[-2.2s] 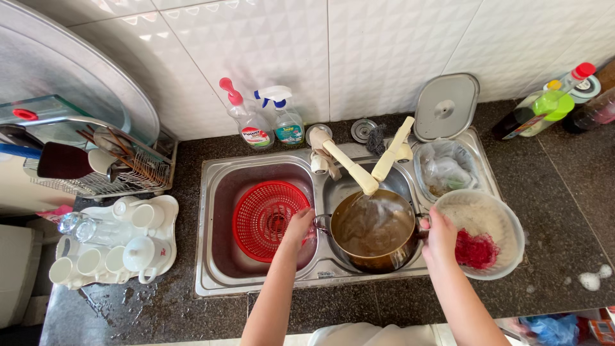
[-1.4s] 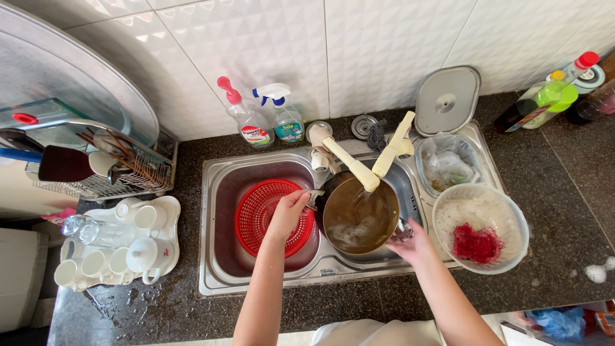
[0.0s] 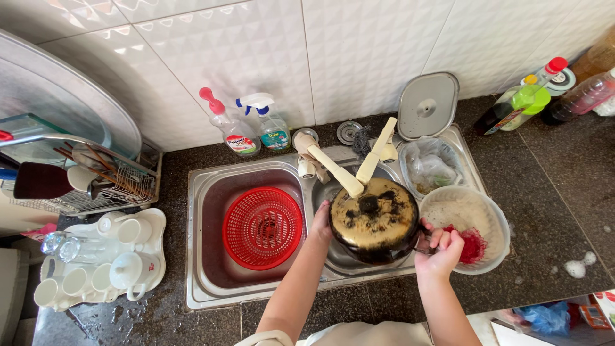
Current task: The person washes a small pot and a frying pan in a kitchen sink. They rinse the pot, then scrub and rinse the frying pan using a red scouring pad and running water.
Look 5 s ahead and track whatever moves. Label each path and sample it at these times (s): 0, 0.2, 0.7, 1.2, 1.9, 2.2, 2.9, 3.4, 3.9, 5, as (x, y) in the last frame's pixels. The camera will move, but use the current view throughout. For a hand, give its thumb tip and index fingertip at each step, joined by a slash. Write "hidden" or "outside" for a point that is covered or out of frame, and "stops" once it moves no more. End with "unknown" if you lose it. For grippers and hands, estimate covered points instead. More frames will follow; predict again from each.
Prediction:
small brass-colored pot with blackened base: (374, 220) (381, 216) (405, 207) (392, 200) (387, 213) (353, 231) (365, 243) (335, 233) (305, 207) (340, 208)
left hand: (328, 201)/(332, 199) (342, 199)/(350, 195) (360, 194)/(369, 193) (340, 205)/(345, 204) (329, 205)/(335, 210) (292, 218)/(300, 223) (310, 224)/(317, 233) (278, 202)/(286, 210) (253, 207)/(264, 203) (283, 212)/(291, 207)
right hand: (454, 230)/(445, 247) (463, 228)/(454, 244) (496, 218)/(485, 234) (468, 198)/(461, 209) (480, 204)/(473, 210) (439, 218)/(432, 225) (452, 224)/(438, 231) (401, 231)/(398, 232) (345, 207)/(343, 204) (377, 220)/(391, 214)

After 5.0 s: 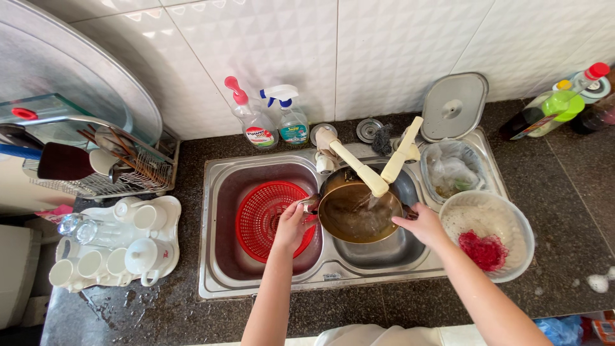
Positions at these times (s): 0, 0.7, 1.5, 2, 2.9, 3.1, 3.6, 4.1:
small brass-colored pot with blackened base: (358, 207) (378, 210) (343, 221) (363, 211) (372, 216) (366, 220) (365, 212) (369, 227)
left hand: (300, 206)/(308, 202) (357, 200)/(366, 197) (302, 212)/(319, 211) (325, 196)/(341, 197) (385, 204)/(384, 192) (369, 196)/(371, 190) (325, 190)/(340, 191) (353, 187)/(362, 191)
right hand: (395, 221)/(410, 216) (379, 234)/(391, 234) (353, 177)/(358, 178) (394, 209)/(397, 208) (410, 213)/(397, 221) (399, 212)/(393, 216) (382, 194)/(376, 189) (361, 183)/(358, 192)

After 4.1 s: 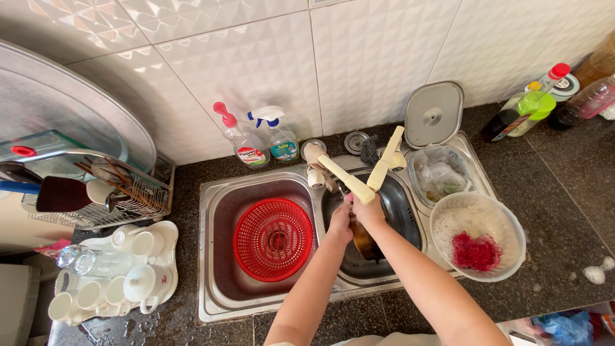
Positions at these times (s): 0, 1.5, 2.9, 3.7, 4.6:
small brass-colored pot with blackened base: (365, 234) (345, 238) (367, 224) (387, 221) (374, 227)
beige faucet lever: (330, 183) (330, 183) (330, 183) (331, 182) (327, 169)
left hand: (346, 195)/(355, 199) (299, 209)/(308, 212) (332, 196)/(342, 195) (323, 188)/(327, 189) (304, 198)/(305, 197)
right hand: (353, 191)/(351, 199) (395, 234)/(386, 241) (403, 270)/(411, 269) (426, 244)/(422, 249) (410, 251)/(407, 247)

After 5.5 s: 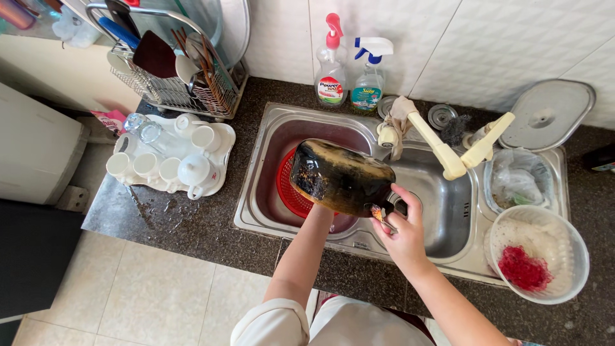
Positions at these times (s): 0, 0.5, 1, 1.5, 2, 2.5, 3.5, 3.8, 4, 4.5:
small brass-colored pot with blackened base: (342, 178) (367, 166) (370, 174) (385, 206) outside outside (329, 268) (320, 267) hidden hidden
left hand: (339, 165)/(352, 163) (307, 160)/(315, 153) (310, 173)/(313, 163) (336, 201)/(343, 179) outside outside (312, 259)/(320, 257) (309, 262)/(313, 258) (331, 289)/(332, 288) outside
right hand: (374, 218)/(382, 219) (397, 212)/(417, 230) (395, 218)/(409, 231) (417, 243)/(417, 240) outside outside outside outside outside outside

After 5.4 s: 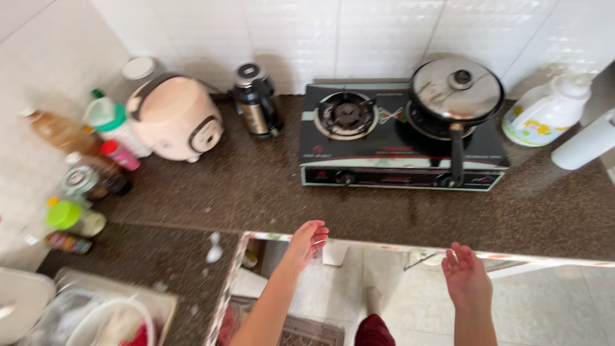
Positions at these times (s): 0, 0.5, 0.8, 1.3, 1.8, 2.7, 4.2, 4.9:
black-handled frying pan: (455, 115) (444, 115) (453, 112) (376, 146) (209, 257) outside outside outside
steel pan lid with black knob: (456, 88) (456, 88) (459, 87) (377, 135) (256, 192) (219, 245) (194, 253) (194, 253)
left hand: (314, 225)/(321, 224) (445, 171)/(443, 173) (429, 174)/(425, 170) (337, 228)/(334, 221) outside outside outside outside
right hand: (473, 252)/(465, 249) (503, 200)/(491, 198) (492, 174)/(481, 175) (373, 148)/(372, 129) (275, 179)/(270, 168) (208, 245)/(203, 236) (140, 339)/(141, 323) outside

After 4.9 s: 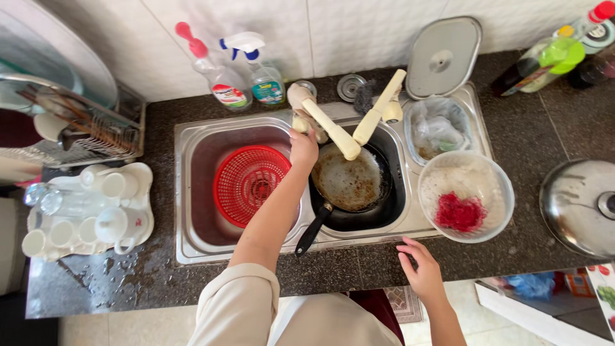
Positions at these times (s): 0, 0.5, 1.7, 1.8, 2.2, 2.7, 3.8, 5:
black-handled frying pan: (351, 179) (351, 179) (352, 175) (351, 175) (348, 172) (345, 166) stops
left hand: (312, 131)/(291, 129) (301, 148)/(322, 150) (331, 215)/(326, 197) (322, 236)/(316, 210) (303, 214)/(285, 214) (308, 213)/(288, 221) stops
right hand: (402, 255)/(400, 246) (408, 267)/(412, 256) (391, 241)/(391, 236) (380, 218)/(375, 211) (341, 160)/(333, 164) (318, 177)/(312, 168) (341, 191)/(337, 178) (348, 192)/(347, 178)

